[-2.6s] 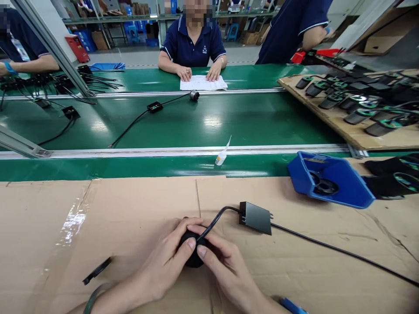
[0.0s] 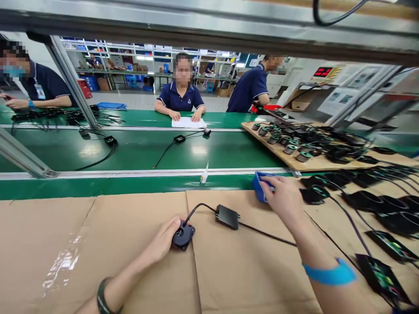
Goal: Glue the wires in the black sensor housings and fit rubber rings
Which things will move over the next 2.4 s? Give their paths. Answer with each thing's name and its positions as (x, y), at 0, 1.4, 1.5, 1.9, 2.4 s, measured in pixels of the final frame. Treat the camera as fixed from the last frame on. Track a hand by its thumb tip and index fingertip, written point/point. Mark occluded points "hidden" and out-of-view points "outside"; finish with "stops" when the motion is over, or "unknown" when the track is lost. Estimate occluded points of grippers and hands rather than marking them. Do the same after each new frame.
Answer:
left hand: (181, 217)/(189, 226) (176, 217)/(188, 230) (174, 215)/(186, 229) (195, 245)/(188, 233) (186, 226)/(189, 230)
right hand: (260, 185)/(258, 185) (190, 228)/(179, 219) (191, 228)/(179, 220) (189, 231)/(178, 221) (192, 229)/(181, 217)

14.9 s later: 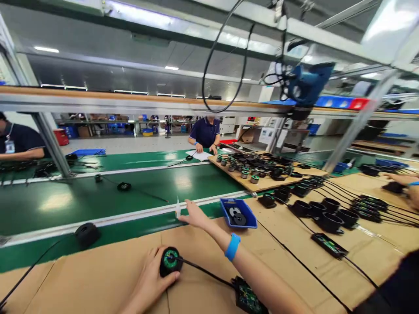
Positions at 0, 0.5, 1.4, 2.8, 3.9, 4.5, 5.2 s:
black sensor housing with green circuit board and cable: (171, 261) (163, 259) (161, 262) (160, 268) (160, 268) (160, 268) (164, 272)
white glue bottle: (178, 211) (187, 217) (201, 253) (202, 261) (185, 265) (203, 247) (191, 246)
left hand: (175, 272)/(173, 251) (171, 272)/(168, 248) (166, 264)/(169, 258) (166, 271)/(167, 264) (167, 273)/(168, 263) (168, 267)/(168, 268) (175, 297)/(177, 280)
right hand: (178, 214)/(181, 210) (183, 211)/(180, 207) (197, 248)/(189, 250) (198, 260)/(197, 244) (180, 268)/(178, 252) (200, 246)/(199, 237) (186, 249)/(185, 235)

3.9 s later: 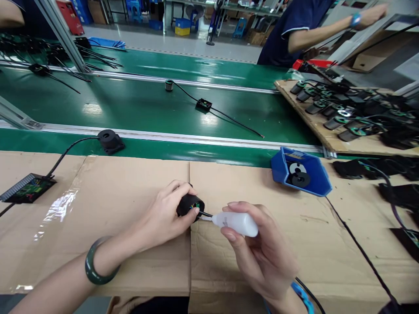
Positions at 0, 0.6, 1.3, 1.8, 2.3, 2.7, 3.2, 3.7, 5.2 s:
black sensor housing with green circuit board and cable: (191, 208) (190, 207) (195, 213) (195, 212) (195, 213) (204, 227) (205, 231) (206, 231) (203, 222)
white glue bottle: (234, 223) (272, 210) (251, 202) (240, 216) (248, 214) (262, 222) (254, 234) (255, 244) (268, 248)
left hand: (196, 208)/(198, 199) (199, 205)/(196, 202) (205, 236)/(205, 216) (206, 236)/(205, 219) (205, 238)/(205, 215) (210, 263)/(211, 222) (207, 269)/(215, 224) (207, 268)/(213, 225) (213, 246)/(214, 216)
right hand: (225, 224)/(229, 207) (272, 211)/(270, 195) (241, 204)/(246, 187) (229, 218)/(228, 201) (235, 217)/(236, 199) (254, 225)/(257, 208) (247, 237)/(246, 223) (247, 248)/(244, 231) (271, 257)/(263, 235)

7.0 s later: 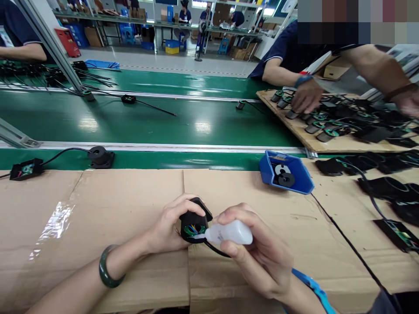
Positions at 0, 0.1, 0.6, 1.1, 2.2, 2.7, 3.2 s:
black sensor housing with green circuit board and cable: (194, 223) (194, 223) (194, 223) (193, 219) (194, 215) stops
white glue bottle: (228, 234) (230, 234) (245, 208) (244, 166) (217, 150) (215, 144) (203, 149)
black rubber ring: hidden hidden hidden hidden hidden (298, 168) (260, 196)
left hand: (206, 241)/(206, 219) (206, 240)/(205, 218) (200, 241)/(204, 214) (199, 237)/(202, 211) (198, 182)/(199, 174) (217, 147)/(211, 149) (200, 147)/(197, 146)
right hand: (225, 237)/(219, 223) (226, 238)/(221, 224) (250, 208)/(243, 198) (242, 167)/(240, 160) (282, 173)/(284, 170) (300, 167)/(307, 172) (272, 200)/(262, 197)

